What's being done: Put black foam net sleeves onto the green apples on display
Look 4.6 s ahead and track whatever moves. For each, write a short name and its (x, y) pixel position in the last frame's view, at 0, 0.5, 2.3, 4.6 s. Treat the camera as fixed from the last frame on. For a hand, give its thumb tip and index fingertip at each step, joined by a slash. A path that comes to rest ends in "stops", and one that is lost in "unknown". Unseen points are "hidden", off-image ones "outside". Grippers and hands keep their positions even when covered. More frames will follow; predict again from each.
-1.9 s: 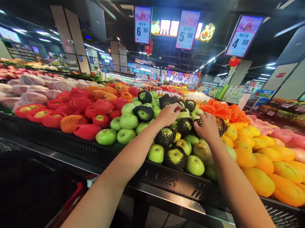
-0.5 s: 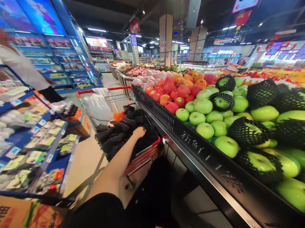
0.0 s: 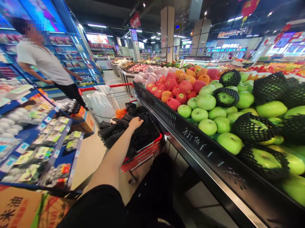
black foam net sleeve: hidden (172, 80) outside outside
left hand: (144, 121)/(140, 122) (169, 92)/(169, 92) outside/(295, 135) outside

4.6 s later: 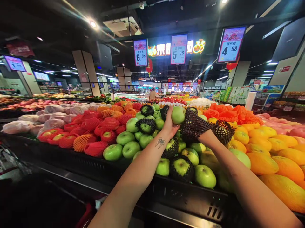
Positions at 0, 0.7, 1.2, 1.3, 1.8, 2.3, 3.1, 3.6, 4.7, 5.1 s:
black foam net sleeve: (193, 126) (195, 126) (197, 129) (197, 129) (202, 126) (201, 125) (187, 118) (188, 115) (190, 122) (189, 120)
green apple: (178, 115) (182, 124) (186, 126) (187, 126) (194, 126) (196, 126) (183, 120) (186, 115) (190, 121) (189, 120)
left hand: (172, 106)/(180, 110) (186, 114)/(187, 115) unknown
right hand: (186, 127)/(182, 118) (184, 131)/(181, 124) (185, 131)/(183, 122) (186, 129)/(184, 120) (190, 124)/(188, 118) (189, 124)/(189, 117) (191, 127)/(187, 121) (196, 117)/(193, 119) (195, 120)/(197, 123) (197, 120)/(201, 108)

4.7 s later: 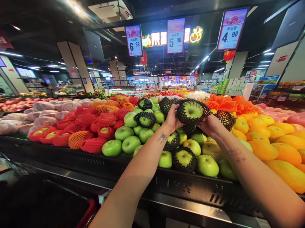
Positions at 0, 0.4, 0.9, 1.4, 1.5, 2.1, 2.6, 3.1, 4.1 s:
black foam net sleeve: (192, 112) (190, 111) (201, 106) (199, 105) (201, 105) (180, 105) (173, 118) (176, 121) (171, 118)
green apple: (192, 111) (190, 110) (200, 106) (199, 106) (202, 105) (180, 106) (173, 119) (176, 122) (171, 119)
left hand: (179, 100)/(190, 106) (180, 100)/(189, 105) (188, 104)/(185, 110) (184, 107)/(181, 110) (180, 103)/(178, 106) (189, 108)/(175, 98) (179, 129)/(168, 112) (175, 115)/(175, 117) (180, 121)/(184, 119)
right hand: (197, 110)/(199, 113) (200, 109)/(203, 97) (189, 114)/(198, 103) (194, 113)/(203, 106) (197, 110)/(206, 104) (194, 111)/(203, 104) (199, 108)/(204, 106) (197, 118)/(197, 118) (201, 114)/(197, 111)

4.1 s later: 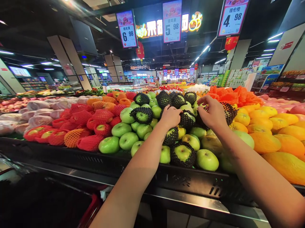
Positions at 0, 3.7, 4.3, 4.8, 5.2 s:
black foam net sleeve: hidden (197, 90) (176, 95) (198, 104) (198, 102)
left hand: (178, 115)/(183, 113) (193, 95)/(193, 91) (167, 102)/(172, 96) (196, 109)/(193, 105) (185, 99)/(181, 98)
right hand: (200, 107)/(196, 104) (190, 108)/(196, 94) (204, 99)/(213, 93) (206, 93)/(205, 101) (205, 95)/(214, 98)

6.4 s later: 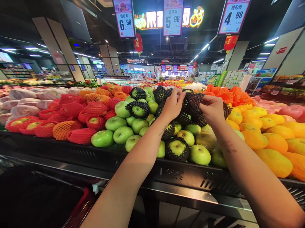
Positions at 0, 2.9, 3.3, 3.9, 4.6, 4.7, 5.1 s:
black foam net sleeve: (194, 106) (201, 149) (201, 151) (204, 151) (216, 96) (218, 89) (208, 97)
green apple: (200, 155) hidden hidden hidden hidden (201, 87) (193, 96)
left hand: (186, 91)/(182, 97) (173, 88)/(173, 92) (172, 88)/(173, 93) (172, 87)/(175, 94) (195, 101)/(193, 91) (195, 101)/(193, 87) (197, 105)/(192, 90)
right hand: (192, 102)/(196, 104) (210, 160)/(206, 153) (211, 165)/(208, 155) (213, 162)/(211, 158) unknown

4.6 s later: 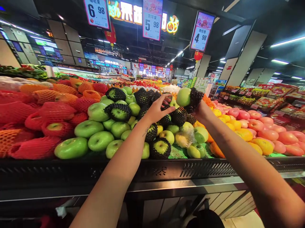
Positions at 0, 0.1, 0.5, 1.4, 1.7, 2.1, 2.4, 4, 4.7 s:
black foam net sleeve: (189, 103) (190, 98) (184, 103) (197, 110) (192, 112) (187, 115) (188, 115) (175, 98) (169, 91)
green apple: hidden (179, 95) (172, 102) (172, 100) (174, 103) (176, 105) (178, 105) (168, 103) (165, 98)
left hand: (174, 106)/(172, 97) (174, 106)/(172, 94) (175, 109)/(171, 96) (178, 110)/(167, 93) (179, 112)/(170, 96) (180, 113)/(173, 100) (183, 106)/(174, 102) (164, 94)/(169, 98) (159, 91)/(166, 93)

